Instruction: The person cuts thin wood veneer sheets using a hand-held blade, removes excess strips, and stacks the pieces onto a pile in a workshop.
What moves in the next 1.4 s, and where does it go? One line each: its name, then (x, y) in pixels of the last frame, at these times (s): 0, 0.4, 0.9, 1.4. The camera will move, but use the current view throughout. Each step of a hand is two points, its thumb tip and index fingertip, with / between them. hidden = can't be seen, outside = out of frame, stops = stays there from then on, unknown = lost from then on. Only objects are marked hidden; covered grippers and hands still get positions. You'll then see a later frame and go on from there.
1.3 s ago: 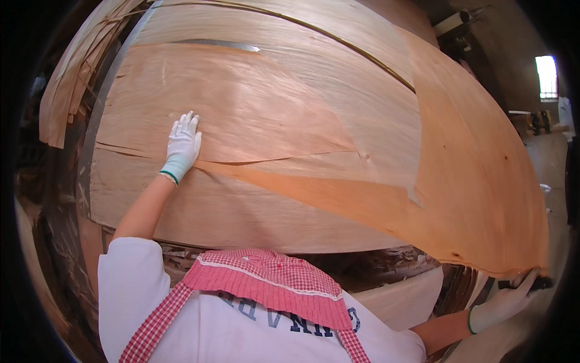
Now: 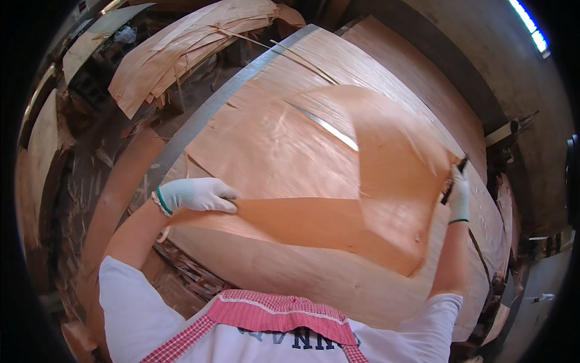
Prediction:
torn orange wood veneer sheet: (376, 198) (318, 156) (302, 159) (297, 157)
black hand-held cutting blade: (454, 180) (394, 147) (367, 138) (353, 150)
left hand: (233, 210)/(231, 206) (218, 183)/(209, 179) (293, 132)/(294, 126) (276, 105)/(276, 96)
right hand: (454, 164)/(454, 168) (388, 137)/(388, 139) (368, 139)/(366, 145) (350, 152)/(352, 156)

